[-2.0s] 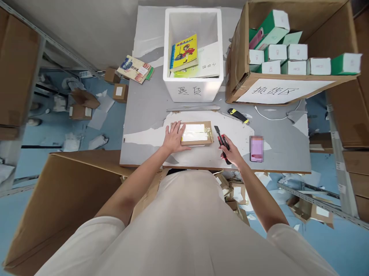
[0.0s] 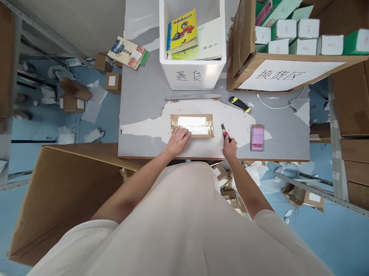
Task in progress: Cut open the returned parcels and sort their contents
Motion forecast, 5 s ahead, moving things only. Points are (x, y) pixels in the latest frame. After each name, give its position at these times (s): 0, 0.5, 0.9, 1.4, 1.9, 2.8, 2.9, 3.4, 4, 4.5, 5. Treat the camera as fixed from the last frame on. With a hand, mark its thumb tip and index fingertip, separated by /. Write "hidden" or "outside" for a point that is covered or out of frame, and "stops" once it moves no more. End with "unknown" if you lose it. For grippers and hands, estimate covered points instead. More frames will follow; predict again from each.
small taped cardboard parcel: (192, 126) (191, 126) (189, 125) (188, 125) (189, 122) (191, 123) (191, 123) (191, 123) (192, 124) (187, 125) (184, 122)
left hand: (189, 140)/(190, 133) (189, 144)/(192, 134) (188, 144)/(192, 135) (185, 142)/(189, 133) (182, 142)/(191, 137) (176, 137)/(179, 110) (176, 137)/(178, 110) (185, 130)/(178, 107) (174, 129)/(179, 112) (179, 141)/(177, 109) (179, 141)/(177, 110)
right hand: (225, 143)/(227, 134) (199, 126)/(195, 115) (198, 123)/(194, 114) (203, 114)/(199, 113) (200, 106)/(202, 108) (202, 137)/(199, 137) (203, 141)/(198, 141) (202, 135)/(200, 132) (219, 139)/(212, 135) (193, 130)/(186, 125) (187, 132)/(179, 129)

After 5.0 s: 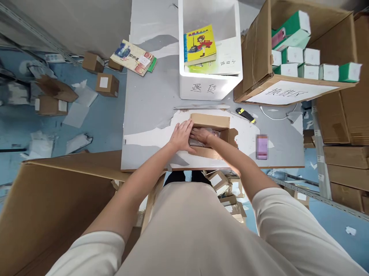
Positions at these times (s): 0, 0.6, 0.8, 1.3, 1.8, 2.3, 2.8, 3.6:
small taped cardboard parcel: (210, 136) (207, 135) (210, 139) (239, 201) stops
white foam wrapping sheet: (200, 137) (206, 129) (226, 120) (202, 123) (170, 143) (159, 162) stops
orange picture book: hidden hidden (218, 129) (207, 152) (226, 143) (221, 139) (219, 146) (231, 134)
left hand: (196, 153)/(194, 121) (197, 148)/(195, 119) (199, 149)/(194, 113) (197, 140)/(201, 130) (158, 145)/(155, 134) (205, 158)/(202, 145) (216, 158)/(218, 152) (214, 149)/(212, 145)
right hand: (200, 143)/(191, 139) (215, 128)/(211, 125) (238, 116)/(234, 109) (252, 127)/(243, 111) (237, 148)/(234, 139) (240, 139)/(235, 133) (242, 137)/(233, 121) (255, 117)/(240, 113)

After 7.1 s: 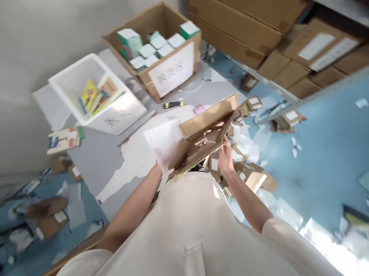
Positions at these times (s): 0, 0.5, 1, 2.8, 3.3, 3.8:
small taped cardboard parcel: (203, 136) (246, 161) hidden hidden hidden hidden
white foam wrapping sheet: (163, 143) (234, 147) (238, 141) hidden hidden hidden
left hand: (167, 144)/(183, 144) (241, 156)/(236, 148) (210, 145)/(207, 141) unknown
right hand: (220, 144)/(221, 133) (252, 175)/(256, 172) (237, 162)/(236, 160) unknown

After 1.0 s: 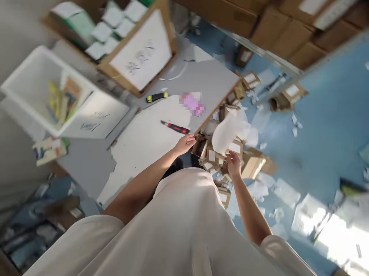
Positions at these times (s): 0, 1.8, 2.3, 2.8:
taped cardboard parcel with white label: hidden hidden (137, 271) outside

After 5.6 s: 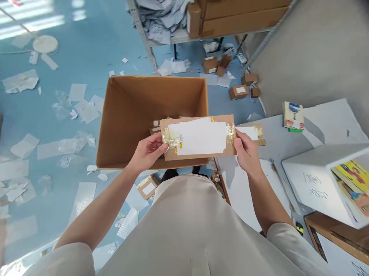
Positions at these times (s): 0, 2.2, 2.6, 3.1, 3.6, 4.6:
taped cardboard parcel with wide white label: (198, 137) hidden (251, 158) stops
taped cardboard parcel with several labels: hidden (183, 142) (155, 134) (261, 221) (269, 213) (263, 207)
left hand: (169, 145)/(171, 137) (178, 140)/(175, 143) (143, 134)/(141, 133) (245, 214)/(241, 198) (260, 211)/(259, 194) (258, 193)/(252, 187)
right hand: (236, 139)/(229, 128) (182, 147)/(189, 142) (172, 143)/(184, 134) (274, 245)/(286, 237) (268, 238)/(274, 234) (265, 230)/(256, 227)

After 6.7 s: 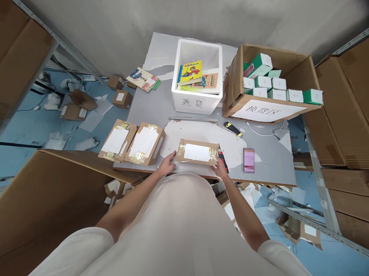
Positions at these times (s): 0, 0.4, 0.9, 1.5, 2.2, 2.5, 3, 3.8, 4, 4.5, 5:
red and black utility knife: (223, 159) (223, 159) (223, 159) (223, 159) (223, 159) (220, 156) (203, 147) (194, 146) (193, 147) (214, 152) (237, 155)
left hand: (175, 164)/(177, 151) (178, 153)/(179, 154) (176, 150)/(178, 154) (181, 164)/(180, 157) (185, 153)/(178, 150) (183, 152)/(176, 146) (183, 159)/(189, 153) (182, 158)/(189, 153) (182, 158)/(189, 154) (182, 158)/(189, 154) (185, 158)/(190, 153)
right hand: (210, 166)/(212, 155) (210, 157)/(209, 156) (212, 153)/(209, 157) (207, 167)/(210, 154) (214, 150)/(212, 155) (218, 163)/(223, 155) (204, 152)/(196, 142) (197, 151)/(184, 146) (196, 151)/(185, 147) (216, 154)/(204, 150) (239, 162)/(234, 151)

